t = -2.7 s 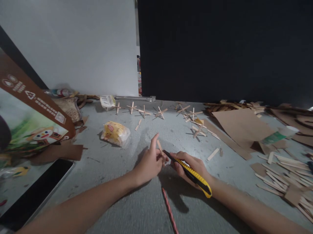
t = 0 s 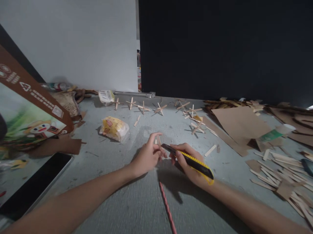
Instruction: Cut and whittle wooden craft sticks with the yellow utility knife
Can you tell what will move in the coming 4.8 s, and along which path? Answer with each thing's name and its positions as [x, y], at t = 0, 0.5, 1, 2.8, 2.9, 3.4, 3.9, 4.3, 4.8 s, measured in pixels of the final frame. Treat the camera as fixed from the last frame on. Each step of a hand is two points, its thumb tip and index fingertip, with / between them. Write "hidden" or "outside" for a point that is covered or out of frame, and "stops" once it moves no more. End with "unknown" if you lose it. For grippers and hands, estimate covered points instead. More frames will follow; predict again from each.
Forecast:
yellow and black utility knife: [191, 161] [185, 170] [188, 166] [185, 173] [186, 172] [189, 162] [189, 160] [190, 157] [190, 154]
left hand: [162, 152]/[163, 137] [164, 151]/[163, 139] [164, 151]/[164, 141] [163, 152]/[165, 142] [163, 152]/[165, 142] stops
right hand: [174, 150]/[170, 150] [172, 160]/[165, 155] [172, 155]/[167, 151] [171, 161]/[165, 155] [171, 161]/[165, 156] [174, 153]/[170, 151] [175, 151]/[171, 150] [176, 149]/[171, 149] [178, 147]/[172, 147]

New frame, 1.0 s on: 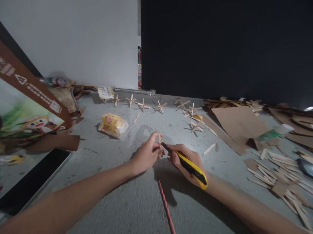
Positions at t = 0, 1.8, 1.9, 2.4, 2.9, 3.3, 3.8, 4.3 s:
yellow and black utility knife: [187, 164] [184, 170] [184, 169] [188, 160] [188, 158] [189, 155] [189, 152] [189, 150]
right hand: [171, 153]/[167, 149] [170, 159]/[164, 153] [170, 158]/[164, 153] [173, 151]/[169, 149] [174, 149]/[170, 148] [176, 147]/[170, 147] [177, 145]/[171, 145] [177, 144]/[171, 144]

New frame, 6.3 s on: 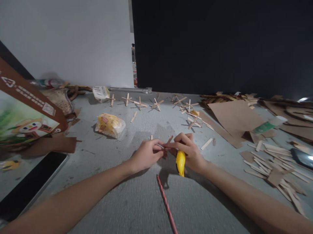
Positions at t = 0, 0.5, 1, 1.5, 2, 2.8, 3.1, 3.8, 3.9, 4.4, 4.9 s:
yellow and black utility knife: [181, 161] [180, 159] [172, 158] [172, 159] [179, 159] [174, 158] [172, 157] [182, 156] [183, 153] [188, 148] [187, 160]
wooden craft stick: [167, 144] [165, 147] [164, 147] [154, 138] [160, 142] [164, 145] [164, 144] [162, 142] [164, 142] [169, 141] [166, 140]
left hand: [164, 153]/[167, 150] [166, 151]/[167, 150] [164, 151]/[167, 151] [162, 136]/[160, 139] [166, 140]/[164, 138] [167, 147]/[168, 145] [166, 146]/[167, 144] [167, 139]/[162, 140] [169, 141]/[165, 143] [171, 144]/[168, 147] [164, 139]/[162, 138]
right hand: [169, 147]/[163, 146] [169, 145]/[165, 146] [172, 149]/[165, 147] [173, 148]/[167, 148] [172, 144]/[165, 142] [171, 147]/[165, 144] [171, 147]/[163, 144] [170, 141]/[167, 141] [170, 140]/[169, 139] [173, 138]/[175, 135] [173, 145]/[173, 147]

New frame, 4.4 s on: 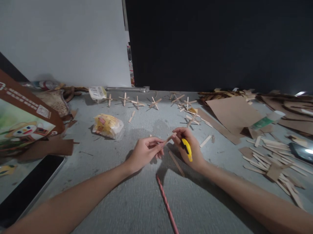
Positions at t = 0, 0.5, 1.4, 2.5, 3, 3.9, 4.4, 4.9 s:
yellow and black utility knife: [186, 147] [186, 159] [186, 153] [178, 161] [172, 159] [189, 151] [186, 155] [185, 156]
wooden craft stick: [167, 140] [164, 139] [163, 138] [161, 139] [160, 143] [154, 137] stops
left hand: [169, 143]/[167, 146] [163, 139]/[160, 138] [164, 140]/[161, 137] [161, 135]/[156, 137] [165, 138]/[160, 143] [162, 140]/[156, 126] [161, 144]/[159, 129] [160, 146]/[159, 129]
right hand: [172, 137]/[173, 134] [171, 144]/[172, 146] [172, 139]/[169, 138] [170, 145]/[163, 141] [164, 145]/[165, 150] [173, 141]/[168, 138] [170, 146]/[160, 145] [169, 147]/[159, 145]

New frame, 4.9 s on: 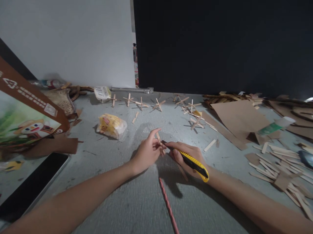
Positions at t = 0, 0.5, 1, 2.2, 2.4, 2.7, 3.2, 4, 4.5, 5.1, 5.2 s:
yellow and black utility knife: [190, 160] [191, 158] [190, 152] [191, 153] [190, 156] [189, 157] [188, 157] [189, 155] [188, 151] [188, 148] [188, 148]
left hand: [163, 148]/[163, 131] [163, 147]/[163, 134] [166, 146]/[160, 136] [167, 143]/[162, 131] [167, 143]/[161, 129] [167, 144]/[161, 131] [165, 146]/[163, 138] [165, 147]/[161, 141] [169, 145]/[161, 140] stops
right hand: [173, 149]/[163, 147] [173, 147]/[164, 147] [174, 144]/[164, 143] [176, 143]/[168, 141] [174, 145]/[166, 144] [174, 146]/[165, 144] [173, 149]/[164, 145] [175, 147]/[165, 144] [176, 144]/[167, 141] [176, 141]/[167, 139] [177, 141]/[167, 139]

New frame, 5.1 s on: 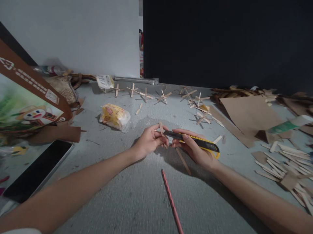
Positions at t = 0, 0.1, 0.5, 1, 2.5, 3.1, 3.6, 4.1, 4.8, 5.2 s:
yellow and black utility knife: [194, 142] [194, 142] [194, 142] [192, 145] [192, 144] [192, 142] [195, 143] [195, 140] [213, 152] [185, 156]
wooden craft stick: [161, 131] [161, 131] [163, 130] [163, 131] [160, 133] [160, 133] [164, 133] [164, 132] [165, 136] [169, 135]
left hand: [174, 138]/[167, 131] [174, 139]/[167, 131] [174, 135]/[168, 130] [168, 124]/[166, 132] [163, 135]/[160, 134] [167, 128]/[161, 133] [168, 125]/[165, 131] [168, 126]/[167, 133] [170, 128]/[170, 133] [176, 135]/[171, 144]
right hand: [181, 135]/[171, 132] [182, 134]/[171, 131] [182, 134]/[172, 131] [179, 137]/[170, 134] [180, 137]/[170, 134] [181, 135]/[170, 132] [182, 136]/[173, 133] [182, 133]/[172, 131] [194, 137]/[183, 137] [174, 141]/[170, 139]

